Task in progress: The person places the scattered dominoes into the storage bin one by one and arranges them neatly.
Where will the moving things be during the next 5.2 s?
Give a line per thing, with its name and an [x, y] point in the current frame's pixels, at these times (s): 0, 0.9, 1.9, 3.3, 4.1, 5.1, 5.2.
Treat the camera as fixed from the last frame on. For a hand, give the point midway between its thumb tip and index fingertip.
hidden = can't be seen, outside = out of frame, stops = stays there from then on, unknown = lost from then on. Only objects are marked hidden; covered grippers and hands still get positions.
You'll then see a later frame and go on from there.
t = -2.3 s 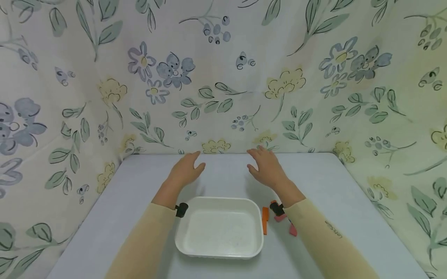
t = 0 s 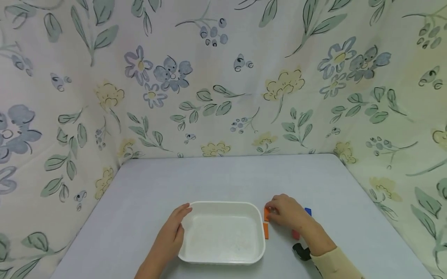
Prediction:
orange domino: [267, 214] [267, 217] [264, 205] [212, 222] [196, 218] [190, 224] [190, 225]
right hand: [267, 215] [267, 219] [264, 207] [212, 225] [196, 221] [190, 227] [191, 228]

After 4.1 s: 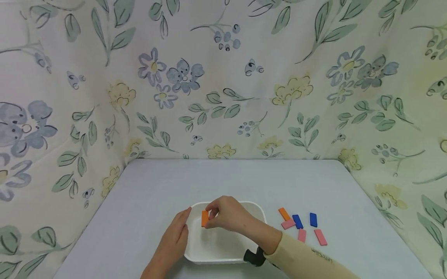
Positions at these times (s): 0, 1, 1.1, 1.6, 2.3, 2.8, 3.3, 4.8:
orange domino: [205, 219] [197, 225] stops
right hand: [205, 222] [197, 228] [197, 229] [199, 232] [201, 228] [204, 226] [209, 224] [235, 225]

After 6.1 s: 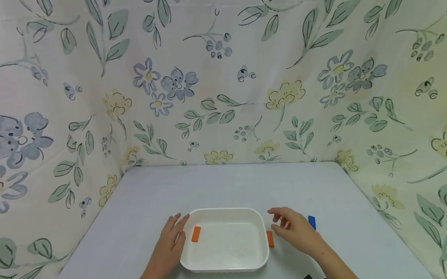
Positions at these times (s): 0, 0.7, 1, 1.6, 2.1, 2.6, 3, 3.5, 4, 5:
orange domino: [270, 239] [270, 239] [270, 239] [270, 239] [272, 232] [276, 228] [270, 228] [255, 228] [241, 224] [218, 222]
right hand: [269, 222] [272, 235] [271, 239] [272, 243] [274, 235] [276, 231] [271, 231] [254, 232] [240, 228] [219, 225]

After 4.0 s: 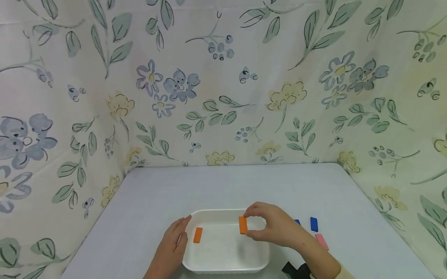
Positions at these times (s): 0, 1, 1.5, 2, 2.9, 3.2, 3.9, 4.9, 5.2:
orange domino: [243, 225] [221, 223] [213, 227] [206, 228] [204, 234] stops
right hand: [242, 228] [221, 226] [213, 230] [206, 231] [205, 237] [205, 238] [206, 241] [205, 236] [208, 233]

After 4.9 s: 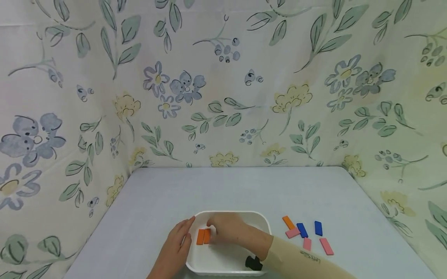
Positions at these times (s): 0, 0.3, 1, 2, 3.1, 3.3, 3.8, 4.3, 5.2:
right hand: [208, 237] [212, 234] [218, 230] [237, 233] [259, 232] [264, 231] [278, 230] [290, 231] [290, 227]

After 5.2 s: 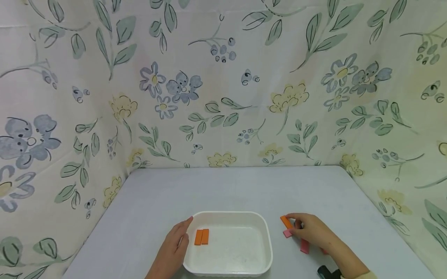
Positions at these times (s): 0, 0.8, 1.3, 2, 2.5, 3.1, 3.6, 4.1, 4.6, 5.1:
orange domino: [286, 222] [285, 220] [283, 219] [283, 218] [283, 218] [279, 217] [267, 220] [252, 223] [235, 223] [224, 223]
right hand: [287, 227] [285, 223] [285, 221] [284, 220] [285, 221] [281, 220] [269, 225] [254, 226] [237, 226] [227, 226]

